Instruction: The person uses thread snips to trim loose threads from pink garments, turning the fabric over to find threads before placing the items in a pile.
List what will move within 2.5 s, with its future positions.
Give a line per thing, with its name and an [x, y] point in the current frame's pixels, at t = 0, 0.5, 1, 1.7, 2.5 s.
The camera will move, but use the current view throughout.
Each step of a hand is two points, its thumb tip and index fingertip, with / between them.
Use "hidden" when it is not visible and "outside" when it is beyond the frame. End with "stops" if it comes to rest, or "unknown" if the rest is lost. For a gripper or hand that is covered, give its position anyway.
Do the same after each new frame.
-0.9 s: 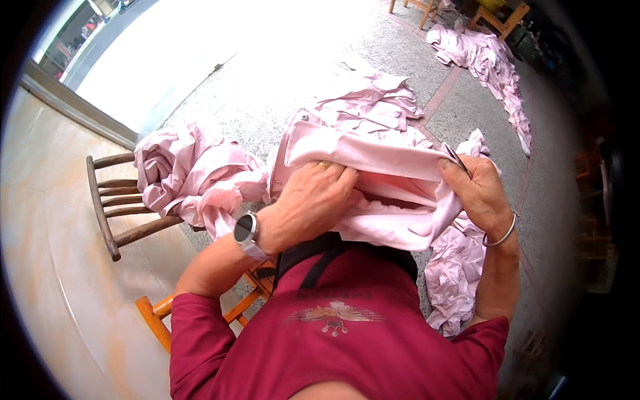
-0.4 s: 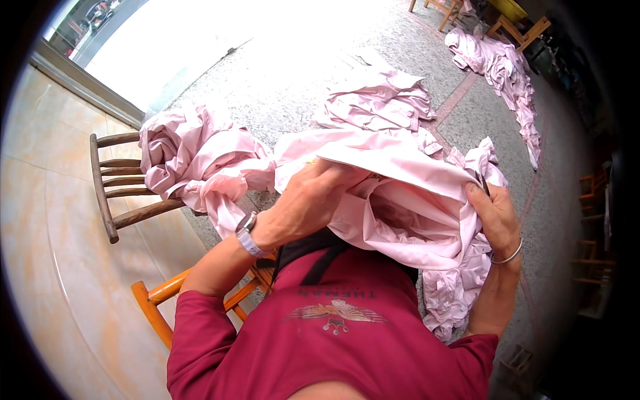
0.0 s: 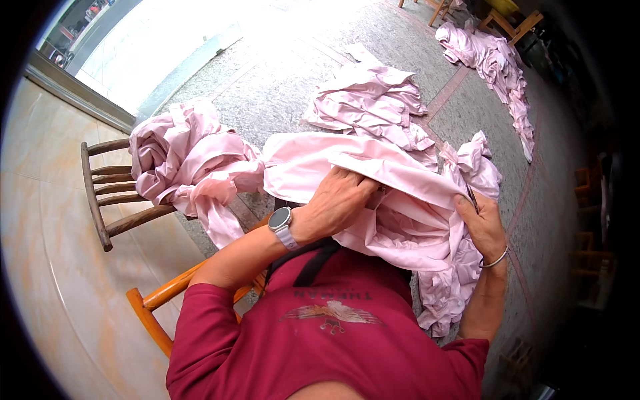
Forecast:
pink garment: [375, 195] [363, 185] [359, 182] [357, 185] [352, 187]
metal thread snips: [472, 198] [400, 193] [396, 183] [394, 205] hidden
left hand: [369, 195]/[383, 179] [367, 236]/[365, 198] [359, 186]/[362, 188] [299, 193]/[294, 195] [354, 218]/[362, 201]
right hand: [457, 201]/[454, 201] [387, 200]/[395, 202] [377, 189]/[377, 189] [375, 208]/[380, 208] [392, 175]/[396, 171]

